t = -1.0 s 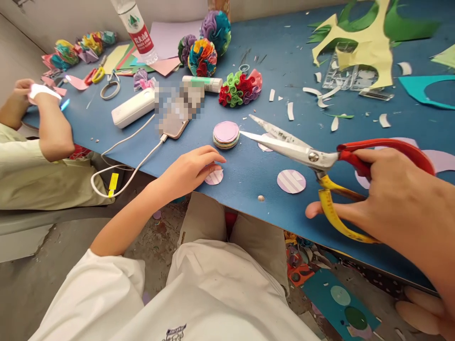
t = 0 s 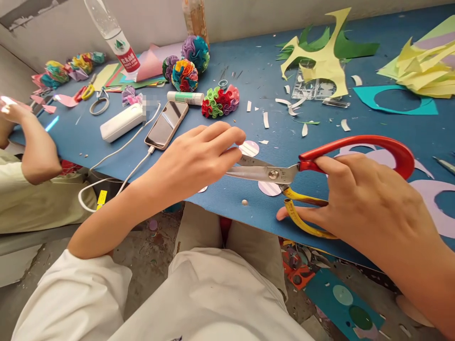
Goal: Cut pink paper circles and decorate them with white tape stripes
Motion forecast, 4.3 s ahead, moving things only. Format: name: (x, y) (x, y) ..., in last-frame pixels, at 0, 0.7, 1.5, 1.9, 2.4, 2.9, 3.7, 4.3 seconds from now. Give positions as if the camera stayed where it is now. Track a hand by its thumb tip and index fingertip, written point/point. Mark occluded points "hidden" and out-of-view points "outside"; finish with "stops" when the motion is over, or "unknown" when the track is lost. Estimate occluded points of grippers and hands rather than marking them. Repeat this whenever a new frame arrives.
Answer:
large scissors with red and yellow handles: (287, 178) (284, 179) (284, 178) (287, 174) (288, 183) (364, 212) stops
left hand: (238, 157)/(234, 167) (215, 149)/(208, 139) (203, 141)/(194, 140) (211, 147)/(200, 144) (205, 126)/(201, 136) (235, 115)/(235, 98) (353, 241)/(344, 232) (339, 230)/(331, 228)
right hand: (281, 196)/(315, 159) (285, 193)/(312, 159) (283, 196)/(311, 161) (281, 195)/(312, 159) (284, 205)/(312, 170) (381, 241)/(401, 217) outside outside

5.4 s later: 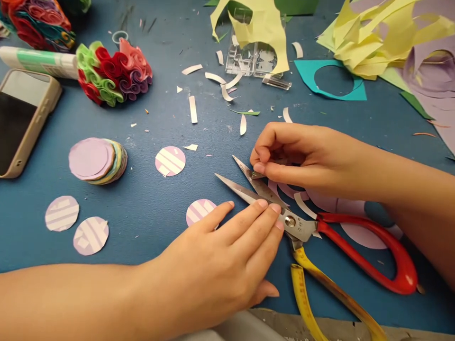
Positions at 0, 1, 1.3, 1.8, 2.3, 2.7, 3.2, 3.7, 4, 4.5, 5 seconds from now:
small metal blade: (259, 174) (253, 174) (254, 174) (252, 175) (252, 174) (253, 174) (251, 173) (251, 176) (251, 175) (251, 174) (295, 134)
left hand: (278, 284)/(283, 225) (276, 279)/(282, 224) (276, 280)/(282, 225) (275, 278)/(282, 225) (273, 274)/(281, 221) unknown
right hand: (258, 166)/(265, 164) (255, 162)/(274, 163) (256, 163)/(275, 163) (257, 163)/(275, 166) (255, 164)/(276, 167) (257, 161)/(278, 164) (255, 163)/(282, 161) (255, 164)/(279, 166) (254, 165)/(279, 164) (253, 164)/(281, 159) (273, 120)/(306, 111)

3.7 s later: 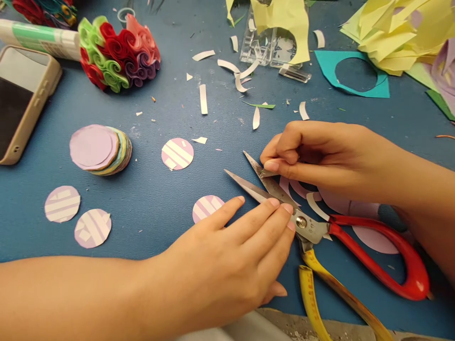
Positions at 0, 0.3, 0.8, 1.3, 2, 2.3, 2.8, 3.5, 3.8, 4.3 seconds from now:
small metal blade: (268, 173) (269, 172) (270, 172) (309, 128) (305, 129) (308, 125) (315, 125) (316, 125) (317, 127) (314, 131)
left hand: (286, 280)/(293, 225) (284, 278)/(295, 226) (285, 270)/(292, 226) unknown
right hand: (270, 161)/(297, 164) (269, 162)/(297, 162) (270, 161)/(300, 157) (292, 114)/(334, 104) (293, 117)/(340, 107) (297, 116)/(337, 100) (293, 111)/(338, 103) (293, 111)/(340, 105) (296, 110)/(347, 103) (297, 116)/(344, 110)

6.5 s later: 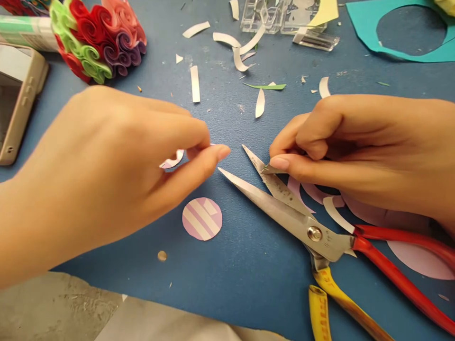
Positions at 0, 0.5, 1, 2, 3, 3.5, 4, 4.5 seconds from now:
small metal blade: (274, 170) hidden hidden (278, 181) stops
left hand: (216, 154)/(184, 164) (250, 298)/(277, 261) (255, 273)/(292, 251) (252, 272)/(294, 249) stops

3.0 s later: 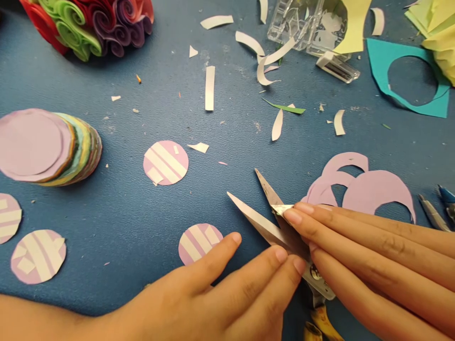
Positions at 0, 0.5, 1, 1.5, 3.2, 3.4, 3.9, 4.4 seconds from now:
small metal blade: (282, 209) (282, 210) (284, 210) (286, 209) (329, 174) (369, 163) (406, 148) (416, 152)
left hand: (249, 311)/(290, 282) (250, 315)/(292, 287) (245, 312)/(291, 285) (245, 310)/(292, 285) (264, 246)/(256, 231) unknown
right hand: (334, 293)/(284, 259) (338, 296)/(282, 264) (340, 302)/(285, 268) (338, 302)/(284, 274) (345, 176)/(378, 194) (368, 164)/(419, 174) unknown

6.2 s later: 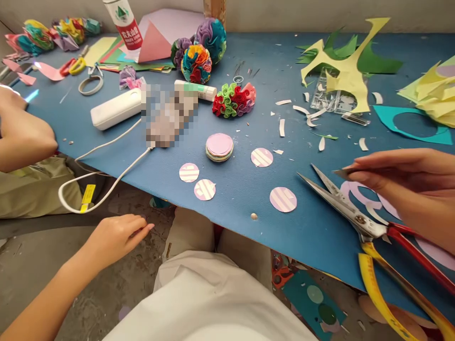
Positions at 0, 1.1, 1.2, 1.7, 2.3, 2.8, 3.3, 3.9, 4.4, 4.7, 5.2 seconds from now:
large scissors with red and yellow handles: (371, 230) (371, 230) (371, 230) (403, 225) hidden hidden hidden hidden outside outside outside
pink paper circle with white tape stripes: (205, 189) (212, 187) (222, 195) (217, 233) (225, 252) (253, 242) (400, 277) (434, 242) hidden hidden outside
pink paper scrap with round holes: (387, 210) (387, 210) (387, 210) (387, 210) (395, 248) (454, 295) outside outside (436, 228) stops
left hand: (148, 226)/(140, 235) (222, 187)/(216, 188) (226, 197)/(226, 196) (222, 230)/(224, 230) (233, 254)/(231, 255) (277, 248)/(271, 249) outside/(398, 290) outside/(426, 261) unknown

